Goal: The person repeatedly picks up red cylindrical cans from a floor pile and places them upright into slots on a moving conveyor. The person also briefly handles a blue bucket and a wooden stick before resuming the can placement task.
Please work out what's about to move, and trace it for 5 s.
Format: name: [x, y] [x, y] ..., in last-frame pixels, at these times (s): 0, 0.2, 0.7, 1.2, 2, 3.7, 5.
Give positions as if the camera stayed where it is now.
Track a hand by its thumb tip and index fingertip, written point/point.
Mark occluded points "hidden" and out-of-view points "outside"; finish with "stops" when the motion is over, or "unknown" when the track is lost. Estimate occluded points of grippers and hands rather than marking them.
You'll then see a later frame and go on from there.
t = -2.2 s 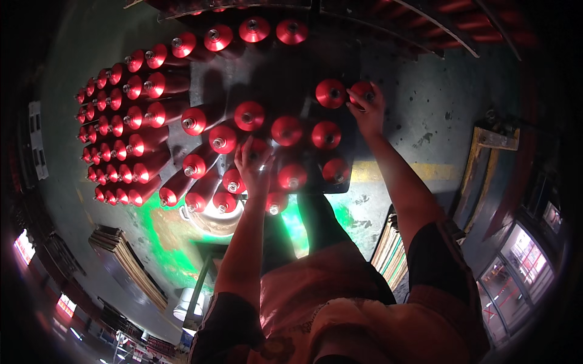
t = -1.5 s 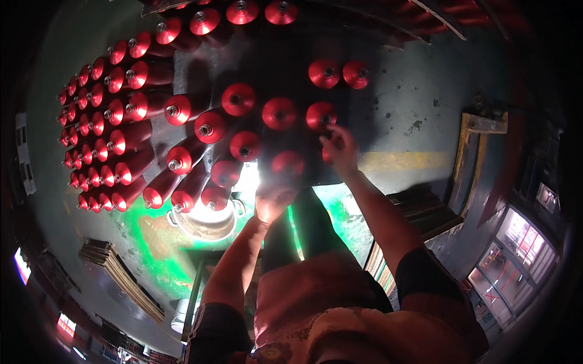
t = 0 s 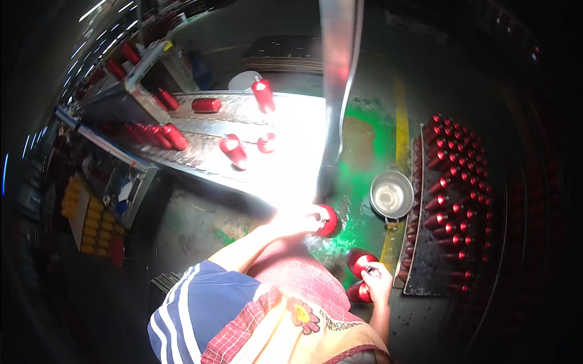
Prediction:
red metal bottle: [359, 292] [334, 268] [233, 148] [263, 150] [282, 41] [136, 92] [127, 96]
red metal bottle: [362, 263] [318, 232] [222, 114] [259, 106] [278, 69] stops
red metal bottle: [324, 220] [252, 189] [190, 98] [211, 85] [225, 49] stops
red metal bottle: hidden [232, 219] [182, 133] [209, 109] [245, 98] stops
red metal bottle: [206, 106] [206, 106] [206, 106] [206, 106] [183, 102] hidden hidden
left hand: [318, 226]/[322, 217] [257, 197]/[261, 188] [206, 120]/[210, 114] [232, 96]/[238, 91] [174, 80]/[181, 83] [124, 82]/[136, 85] [115, 93]/[130, 93]
right hand: [360, 275]/[365, 267] [323, 249]/[327, 239] [236, 130]/[239, 121] [273, 123]/[282, 113] outside [147, 81]/[141, 96] [138, 87]/[146, 83]

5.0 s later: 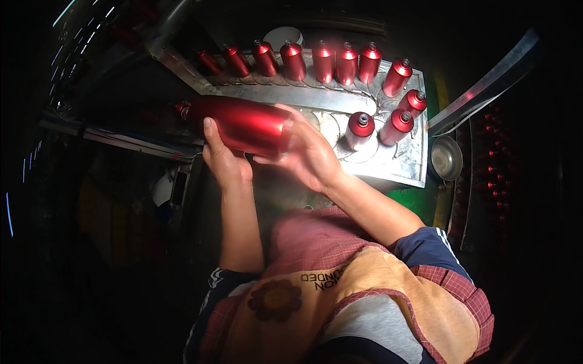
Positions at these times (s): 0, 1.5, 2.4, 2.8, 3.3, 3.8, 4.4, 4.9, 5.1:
red metal bottle: [237, 125] [478, 205] [505, 109] [477, 61] [444, 16] outside outside outside outside
left hand: [204, 121]/[220, 113] [474, 175]/[475, 176] [485, 90]/[490, 96] [460, 52]/[465, 54] [426, 14]/[428, 14] outside outside outside outside
right hand: [288, 121]/[275, 105] [500, 225]/[492, 207] [521, 119]/[518, 108] [491, 61]/[488, 49] [459, 10]/[453, 3] outside outside outside outside

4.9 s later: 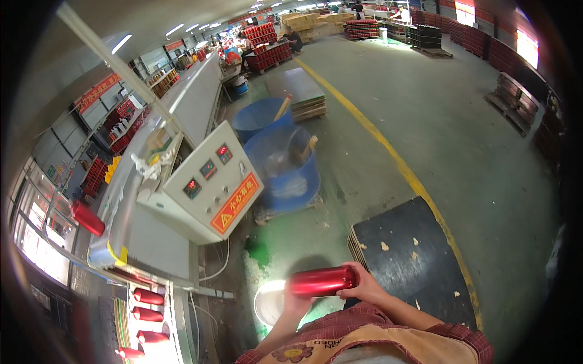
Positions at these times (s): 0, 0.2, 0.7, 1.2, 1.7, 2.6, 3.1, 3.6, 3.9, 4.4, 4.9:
red metal bottle: [322, 281] [310, 256] [326, 178] [284, 159] [284, 180] [269, 172] stops
long-handled metal dustpan: [290, 155] [290, 155] [290, 155] [290, 155] [290, 155] [292, 157] [280, 154] [279, 158] [280, 152] [257, 114] [254, 119]
left hand: [299, 279]/[308, 274] [287, 252]/[295, 250] [258, 213]/[262, 213] [235, 236]/[238, 235] [291, 244]/[288, 252] [282, 222]/[282, 227] [266, 224]/[270, 226] [272, 211]/[275, 215] [281, 224]/[284, 228] [271, 217]/[274, 222] [286, 216]/[290, 223]
right hand: [339, 294]/[341, 267] [325, 243]/[325, 221] [313, 153]/[315, 140] [273, 139]/[273, 130] [272, 152]/[271, 146] [302, 154]/[300, 152] [303, 121]/[301, 124] [308, 143]/[311, 145] [295, 133]/[298, 135] [281, 109]/[281, 110] [270, 117]/[268, 116]

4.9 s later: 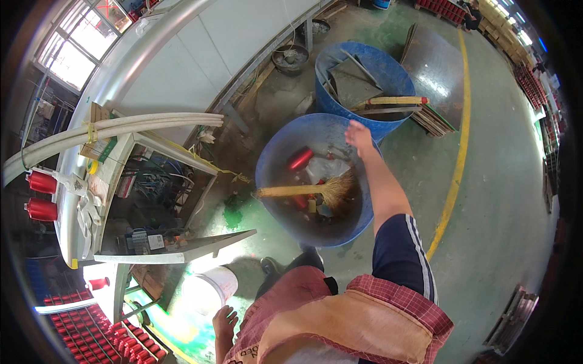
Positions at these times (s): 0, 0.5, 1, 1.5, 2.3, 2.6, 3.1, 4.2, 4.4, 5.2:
straw broom with red tip: [389, 101] [389, 101] [389, 101] [391, 93] [431, 85] [412, 77] [405, 93] [406, 112] [413, 127] hidden
left hand: [224, 308]/[227, 306] [227, 299]/[230, 296] [234, 281]/[237, 281] [298, 269]/[298, 267] [343, 224]/[341, 226] [342, 213]/[340, 214] [340, 239]/[337, 242] [348, 260]/[348, 258] [336, 291]/[338, 288] [325, 350]/[325, 346]
right hand: [351, 130]/[350, 121] [345, 221]/[342, 219] [376, 207]/[375, 200] [406, 95]/[405, 88] [461, 108]/[446, 99] [442, 106]/[429, 93] [424, 113]/[415, 108] [414, 130]/[413, 123] [410, 159]/[405, 154] [266, 286]/[264, 282]

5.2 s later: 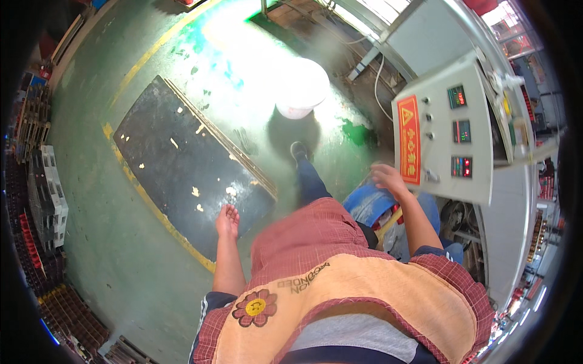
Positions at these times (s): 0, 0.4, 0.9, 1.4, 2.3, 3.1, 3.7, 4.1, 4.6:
left hand: [223, 204]/[229, 205] [222, 171]/[225, 172] [174, 113]/[175, 113] [149, 1]/[151, 4] outside outside outside outside outside
right hand: [376, 173]/[373, 169] [330, 82]/[327, 83] [238, 26]/[237, 29] [244, 9]/[244, 12] outside outside outside outside outside

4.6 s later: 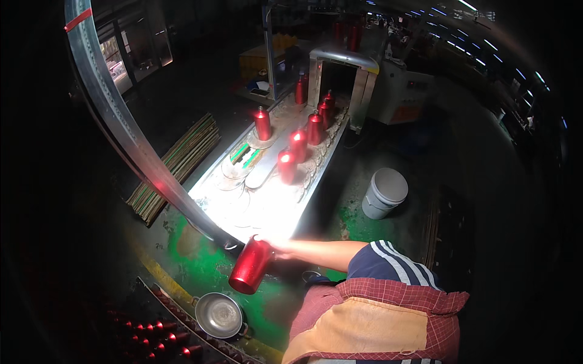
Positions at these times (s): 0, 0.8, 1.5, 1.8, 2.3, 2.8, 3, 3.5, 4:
red metal bottle: [223, 309] [272, 171] hidden hidden hidden hidden hidden hidden hidden
red metal bottle: [251, 265] [293, 152] hidden hidden hidden hidden hidden hidden hidden
red metal bottle: outside outside outside outside outside [250, 359] [235, 346] [205, 352] hidden
red metal bottle: outside outside outside outside [229, 362] [226, 324] [225, 308] [198, 313] [232, 296]
left hand: [237, 308]/[237, 304] [283, 172]/[275, 163] [282, 306]/[277, 304] outside [248, 363]/outside outside/[239, 361] [225, 349]/[223, 340] [205, 330]/[207, 322] [212, 314]/[216, 302]
right hand: [256, 238]/[251, 240] [291, 164]/[283, 155] [297, 220]/[286, 221] [262, 346]/[250, 355] [240, 362]/outside [212, 315]/[211, 316] [218, 315]/[216, 316] [187, 307]/[183, 317] [221, 272]/[211, 281]

